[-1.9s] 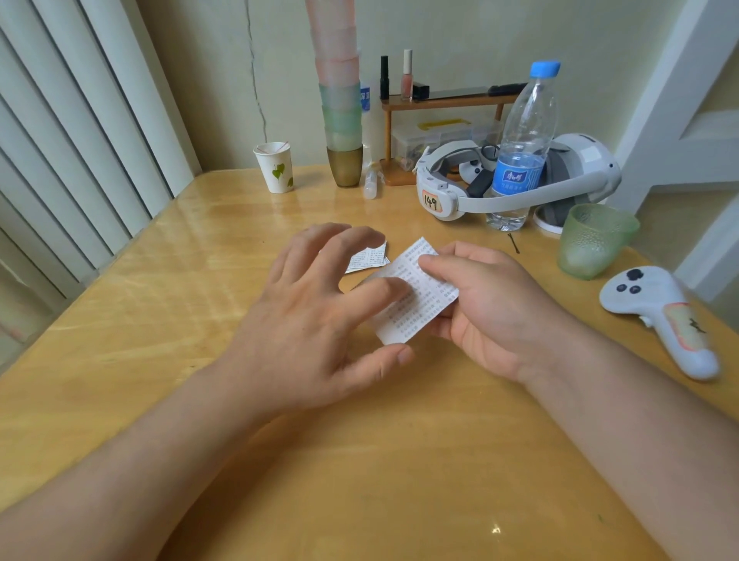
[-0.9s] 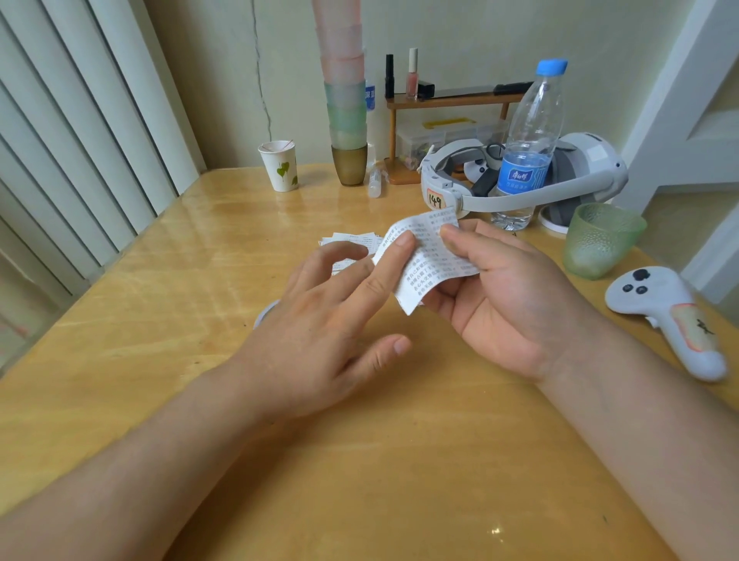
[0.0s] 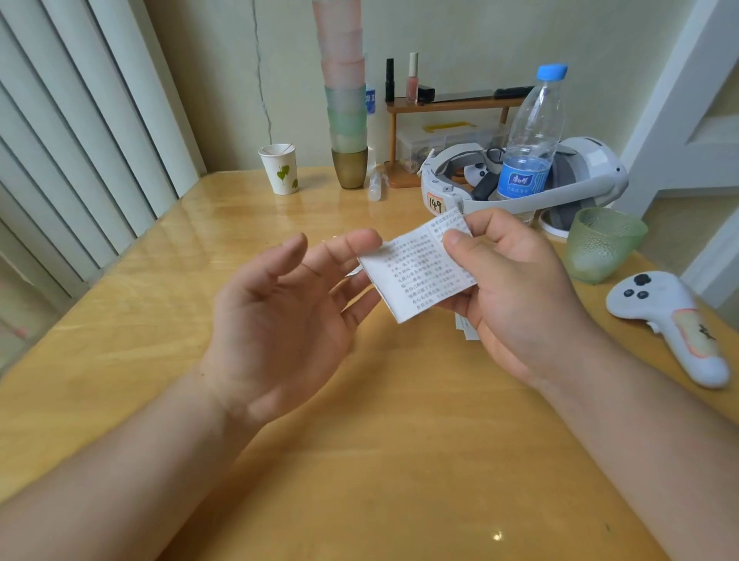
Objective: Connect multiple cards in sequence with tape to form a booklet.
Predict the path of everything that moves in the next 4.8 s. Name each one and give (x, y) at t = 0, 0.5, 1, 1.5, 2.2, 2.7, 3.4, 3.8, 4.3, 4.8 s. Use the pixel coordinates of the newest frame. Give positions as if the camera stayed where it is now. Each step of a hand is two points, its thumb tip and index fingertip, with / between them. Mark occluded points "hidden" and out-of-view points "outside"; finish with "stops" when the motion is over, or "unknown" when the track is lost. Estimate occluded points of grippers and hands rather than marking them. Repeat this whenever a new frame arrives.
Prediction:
white paper card with dense text: (418, 266) (416, 266) (409, 269) (408, 274) (413, 278) (417, 282) (412, 277) (354, 262) hidden hidden
white paper card with pillar illustration: hidden hidden (486, 307) (488, 301) (490, 294) (493, 291) (510, 180) (418, 257) (405, 279) (410, 281)
left hand: (303, 243)/(375, 249) (367, 248)/(391, 257) (378, 278)/(384, 317) (376, 280)/(365, 315) (382, 285)/(380, 320) (385, 287)/(386, 326) (372, 277)/(374, 314) (359, 274)/(389, 276) (364, 278)/(388, 286) (360, 283)/(396, 287)
right hand: (447, 235)/(441, 238) (444, 235)/(437, 241) (463, 228)/(441, 254) (473, 310)/(471, 275) (479, 300)/(480, 268) (491, 289)/(504, 291) (540, 192)/(552, 194) (459, 262)/(450, 246) (437, 255)/(445, 266) (437, 254)/(440, 265)

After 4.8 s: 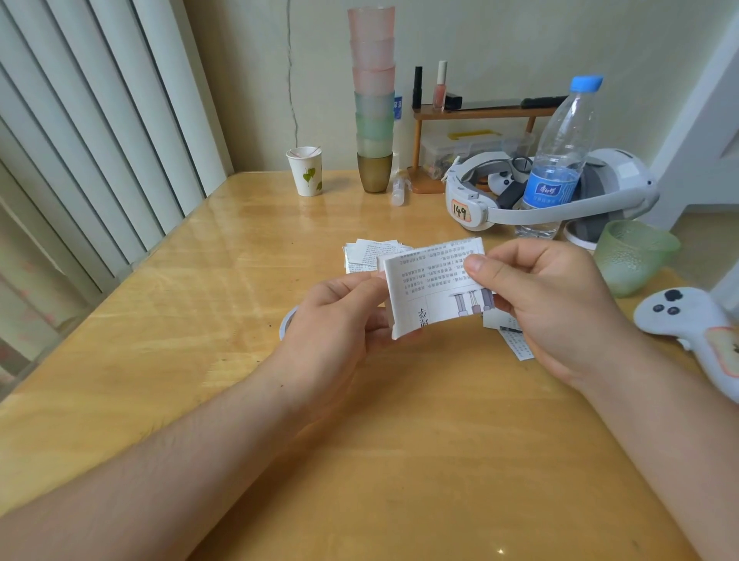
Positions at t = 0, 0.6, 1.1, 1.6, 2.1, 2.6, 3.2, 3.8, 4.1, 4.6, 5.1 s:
white paper card with pillar illustration: (439, 286) (436, 283) (431, 284) (428, 284) (427, 284) (432, 288) (431, 292) (423, 298) (427, 311) (431, 332) (430, 323)
left hand: (388, 285)/(424, 291) (376, 268)/(420, 278) (397, 285)/(423, 290) (392, 276)/(414, 300) (388, 276)/(410, 301) (395, 281)/(425, 292) (408, 293)/(427, 281) (411, 294)/(422, 301) (414, 305)/(421, 308) (418, 311)/(414, 333) (420, 302)/(420, 323)
right hand: (465, 261)/(468, 272) (467, 261)/(471, 270) (462, 260)/(468, 269) (459, 262)/(468, 274) (457, 266)/(476, 267) (432, 293)/(423, 276) (434, 299)/(419, 279) (425, 304)/(412, 285) (426, 306)/(415, 300) (428, 313)/(424, 322) (434, 304)/(426, 315)

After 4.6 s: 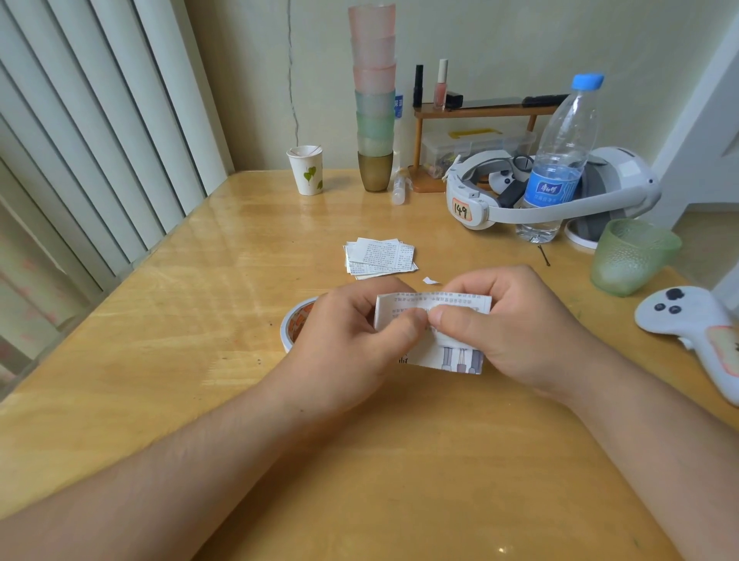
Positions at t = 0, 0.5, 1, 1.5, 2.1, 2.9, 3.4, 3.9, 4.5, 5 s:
white paper card with pillar illustration: (432, 331) (431, 321) (430, 309) (424, 310) (424, 329) (433, 298) (430, 318) (429, 301) (435, 323) (437, 329)
left hand: (419, 310)/(415, 332) (421, 301)/(421, 321) (413, 293)/(406, 319) (413, 312)/(406, 331) (417, 328)/(416, 331) (428, 316)/(424, 316) (426, 335)/(429, 294) (422, 302)/(430, 299) (418, 325)/(404, 340) (425, 318)/(430, 325)
right hand: (429, 312)/(425, 320) (435, 303)/(427, 313) (432, 296)/(426, 303) (427, 314)/(427, 314) (429, 333)/(431, 336) (436, 308)/(430, 307) (432, 328)/(448, 338) (428, 311)/(429, 309) (432, 332)/(440, 339) (438, 322)/(441, 333)

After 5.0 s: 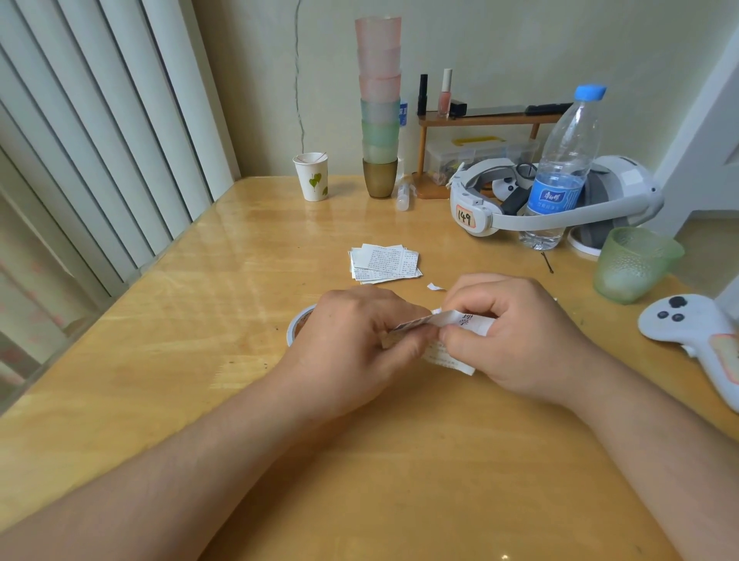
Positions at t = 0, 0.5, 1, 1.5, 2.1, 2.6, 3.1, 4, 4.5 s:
white paper card with pillar illustration: (441, 335) (433, 330) (426, 303) (434, 307) (420, 279) (383, 248) (380, 263) stops
roll of white tape: (298, 327) (298, 327) (298, 327) (298, 327) (298, 327) (298, 327) (298, 327) (354, 319) (378, 294)
left hand: (430, 325)/(435, 331) (421, 318)/(395, 342) (410, 304)/(419, 299) (412, 310)/(423, 306) (390, 273)/(389, 272) (358, 247)/(350, 216) (363, 261)/(351, 236) (361, 330)/(348, 329) (393, 325)/(383, 314)
right hand: (443, 328)/(445, 339) (430, 326)/(441, 342) (432, 300)/(421, 289) (435, 313)/(429, 296) (444, 287)/(438, 272) (404, 237)/(413, 222) (407, 260)/(409, 264) (399, 311)/(384, 308) (408, 295)/(401, 275)

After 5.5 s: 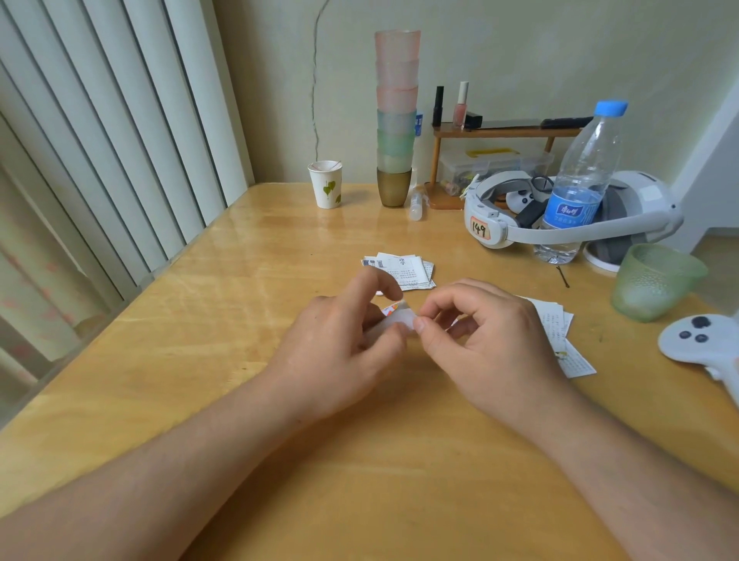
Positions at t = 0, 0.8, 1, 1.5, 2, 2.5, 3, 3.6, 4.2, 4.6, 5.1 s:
roll of white tape: (387, 323) (385, 333) (385, 337) (388, 329) (389, 326) (384, 332) (382, 328) (346, 318) (315, 333) (296, 343) (296, 343)
small piece of white tape: hidden hidden hidden hidden hidden hidden hidden (412, 332) (417, 294) (407, 282) (399, 281)
left hand: (399, 326)/(397, 306) (405, 330)/(403, 333) (409, 334)/(401, 335) (416, 317)/(413, 329) (401, 306)/(398, 321) (408, 336)/(403, 332) (413, 322)/(403, 330) (368, 313)/(381, 289) (380, 295)/(386, 292) (397, 307)/(421, 294) (395, 286)/(406, 290)
right hand: (420, 320)/(422, 324) (420, 327)/(419, 325) (424, 330)/(425, 336) (426, 317)/(425, 322) (436, 298)/(422, 278) (416, 332)/(422, 332) (418, 321)/(416, 327) (414, 328)/(414, 333) (439, 302)/(420, 297) (438, 308)/(407, 292) (420, 323)/(398, 284)

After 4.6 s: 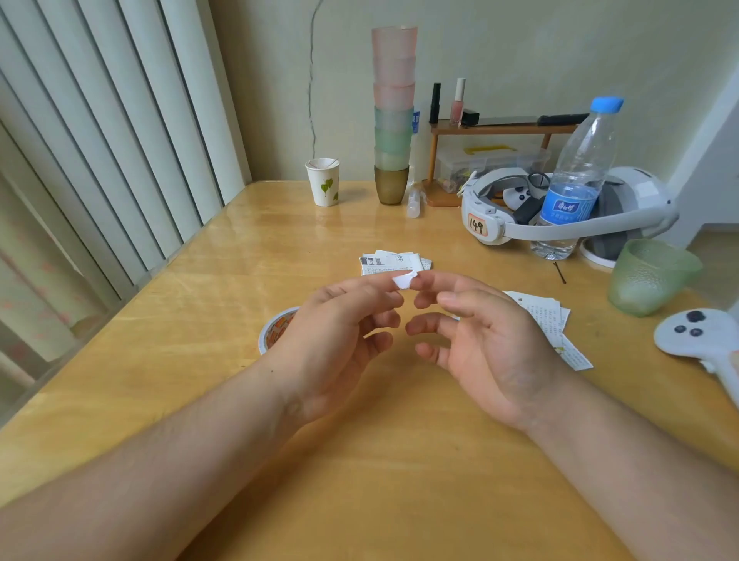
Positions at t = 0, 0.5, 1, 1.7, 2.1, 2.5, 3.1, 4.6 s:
small piece of white tape: (405, 279) (397, 277) (413, 294) (425, 310) (424, 312) (434, 313) (438, 291) (445, 284)
left hand: (395, 304)/(419, 290) (393, 283)/(405, 286) (406, 295)/(421, 299) (416, 337)/(448, 313) (415, 332)/(442, 311) (417, 345)/(450, 320) (414, 357)/(453, 303) (413, 372)/(451, 284)
right hand: (436, 304)/(405, 289) (418, 318)/(396, 280) (420, 300)/(412, 277) (425, 319)/(426, 311) (419, 321)/(425, 313) (425, 321)/(425, 309) (445, 298)/(450, 296) (447, 299)/(446, 307)

